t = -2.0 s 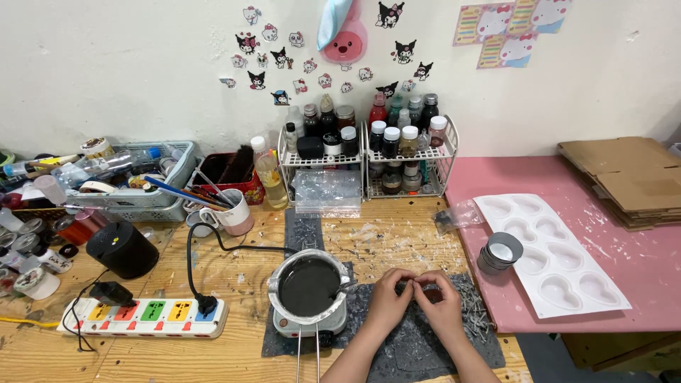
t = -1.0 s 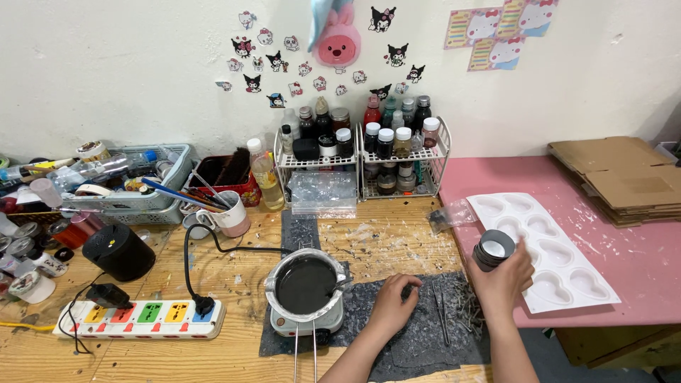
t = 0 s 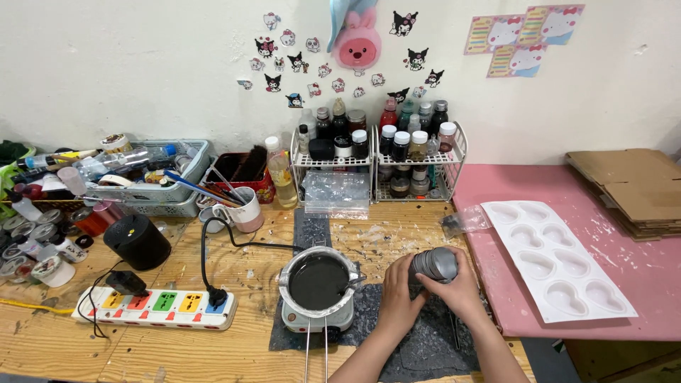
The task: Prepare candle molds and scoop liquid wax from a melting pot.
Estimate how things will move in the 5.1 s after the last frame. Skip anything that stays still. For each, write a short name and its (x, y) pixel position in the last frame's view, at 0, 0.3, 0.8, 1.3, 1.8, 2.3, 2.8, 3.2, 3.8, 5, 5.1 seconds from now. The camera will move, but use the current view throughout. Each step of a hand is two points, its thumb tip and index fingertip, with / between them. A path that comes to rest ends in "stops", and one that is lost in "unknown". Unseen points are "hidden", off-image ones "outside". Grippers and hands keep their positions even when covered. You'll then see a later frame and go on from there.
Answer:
stack of gray metal cups: (434, 266) (430, 263) (425, 270) (397, 262) (393, 268) (395, 270) (394, 270) (396, 271) (395, 270) (401, 266) (402, 265)
left hand: (428, 292)/(410, 256) (421, 287)/(402, 254) (411, 289)/(402, 259) (340, 341)/(336, 346) (341, 342)/(326, 333) (340, 342)/(319, 339) (338, 340)/(326, 352) (340, 341)/(326, 347) (348, 349)/(325, 351) (401, 295)/(374, 267) (401, 293)/(372, 268)
right hand: (420, 277)/(442, 249) (420, 270)/(442, 244) (411, 280)/(433, 254) (388, 276)/(405, 243) (384, 281)/(400, 251) (385, 283)/(402, 252) (385, 284)/(402, 254) (385, 284)/(402, 254) (386, 282)/(404, 253) (388, 275)/(408, 247) (389, 274)/(409, 247)

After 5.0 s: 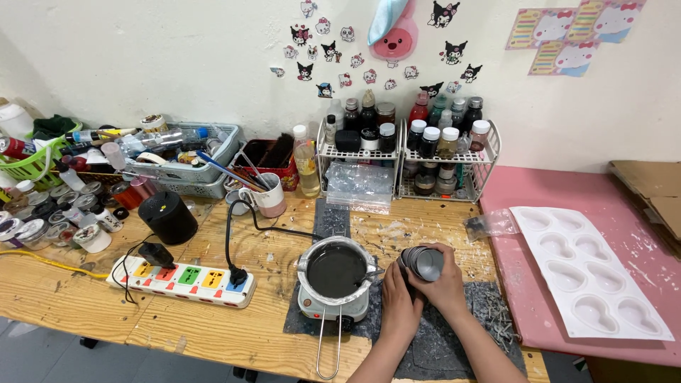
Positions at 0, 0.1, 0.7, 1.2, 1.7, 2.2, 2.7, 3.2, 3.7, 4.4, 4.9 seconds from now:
stack of gray metal cups: (421, 264) (423, 263) (443, 260) (439, 263) (450, 256) (464, 250) (472, 253) (475, 256) (490, 256) stops
left hand: (419, 294)/(394, 262) (420, 292)/(392, 264) (399, 290)/(400, 276) (407, 295)/(410, 266) (432, 297)/(423, 266) (426, 275)/(424, 274) (458, 275)/(450, 245) (450, 281)/(445, 270) (462, 286)/(457, 259) (472, 300)/(463, 265) (474, 299)/(464, 266)
right hand: (408, 272)/(430, 246) (408, 271)/(432, 245) (430, 272)/(453, 244) (425, 274)/(447, 245) (435, 262)/(461, 241) (448, 257)/(475, 237) (458, 259)/(479, 239) (462, 256)/(479, 244) (472, 262)/(492, 243) stops

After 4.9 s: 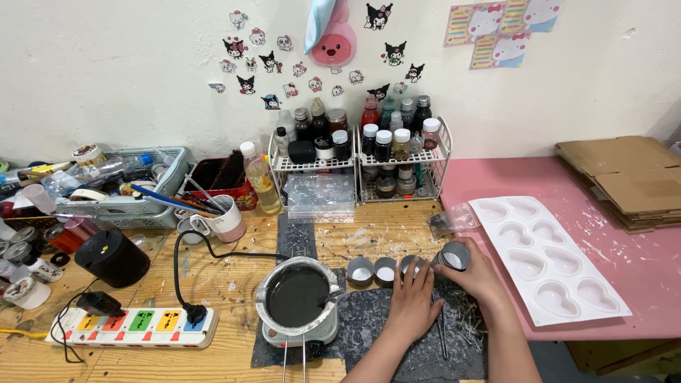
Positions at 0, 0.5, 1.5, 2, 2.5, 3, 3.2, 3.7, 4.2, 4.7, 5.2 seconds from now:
stack of gray metal cups: (452, 259) (454, 257) (474, 247) (543, 304) (561, 330) (431, 308) (414, 306) (415, 299) (404, 303) (422, 290) (430, 301)
gray metal cup: hidden hidden hidden hidden hidden hidden hidden (376, 312) (366, 307) stops
metal tweezers: (442, 332) (442, 332) (442, 332) (453, 328) (504, 305) stops
left hand: (442, 302)/(429, 270) (440, 302)/(428, 272) (445, 315)/(432, 302) (460, 331)/(443, 331) (515, 320)/(494, 314) (416, 340)/(402, 307) (401, 341)/(384, 308) (385, 333)/(380, 326) (378, 322)/(374, 317) (391, 331)/(377, 311) (399, 321)/(395, 318)
right hand: (437, 269)/(453, 241) (441, 264)/(460, 240) (462, 246)/(486, 231) (533, 303)/(561, 287) (551, 329)/(580, 311) (419, 310)/(439, 284) (403, 309)/(422, 283) (410, 297)/(419, 279) (388, 321)/(401, 282) (411, 298)/(425, 269) (414, 321)/(426, 280)

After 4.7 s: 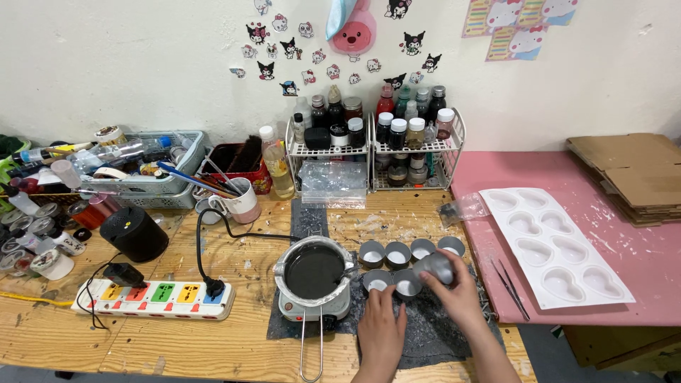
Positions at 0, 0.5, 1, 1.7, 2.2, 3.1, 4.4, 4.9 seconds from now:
stack of gray metal cups: (433, 270) (440, 281) (440, 280) (464, 278) (461, 279) hidden hidden hidden
gray metal cup: hidden hidden hidden (405, 277) (404, 316) hidden (401, 312) (401, 312)
white silicone heart mold: (554, 246) (554, 246) (554, 246) (554, 246) (554, 246) (554, 246) (552, 249) (642, 246)
left hand: (402, 307)/(389, 288) (409, 298)/(406, 296) (409, 296)/(406, 291) (413, 296)/(409, 294) (410, 337)/(405, 334) (409, 311)/(405, 286) (510, 292)/(497, 271) (527, 218)/(578, 222)
right hand: (422, 277)/(436, 251) (424, 299)/(436, 261) (425, 294)/(435, 259) (450, 297)/(462, 261) (447, 299)/(453, 262) (437, 302)/(436, 270) (579, 298)/(599, 297) (648, 266)/(661, 265)

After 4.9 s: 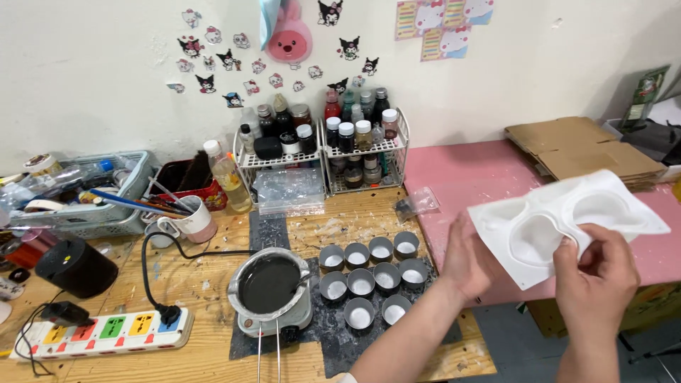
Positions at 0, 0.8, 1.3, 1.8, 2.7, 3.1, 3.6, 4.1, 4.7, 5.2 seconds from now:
white silicone heart mold: (564, 223) (339, 211) (347, 214) stops
left hand: (464, 210)/(510, 208) (326, 215)/(314, 217) (335, 214)/(336, 216) (378, 222)/(363, 212) (386, 230)/(377, 235) (389, 236)/(377, 231) (381, 242)/(373, 229) (377, 242)/(370, 233) (394, 309)/(384, 283) (406, 317)/(390, 285)
right hand: (568, 241)/(578, 240) (387, 199)/(380, 190) (390, 207)/(391, 196) (421, 204)/(439, 187) (402, 207)/(409, 202) (325, 200)/(324, 190) (317, 205)/(313, 187) (404, 221)/(410, 206) (400, 265)/(396, 241) (430, 280)/(429, 262)

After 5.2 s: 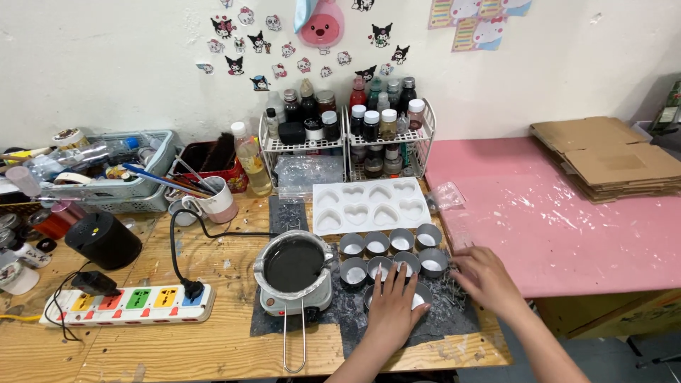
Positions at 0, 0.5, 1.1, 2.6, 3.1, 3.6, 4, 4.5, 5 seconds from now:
left hand: (428, 307)/(413, 275) (437, 277)/(434, 260) (426, 274)/(428, 270) (434, 275)/(433, 266) (426, 300)/(428, 290) (427, 320)/(425, 312) (420, 323)/(421, 309) (462, 365)/(461, 333) (464, 371)/(456, 332)
right hand: (454, 272)/(453, 255) (452, 268)/(450, 256) (449, 271)/(448, 261) (468, 290)/(459, 271) (454, 265)/(446, 254) (457, 266)/(449, 257) (455, 268)/(448, 259) (455, 269)/(452, 261) (455, 275)/(453, 268)

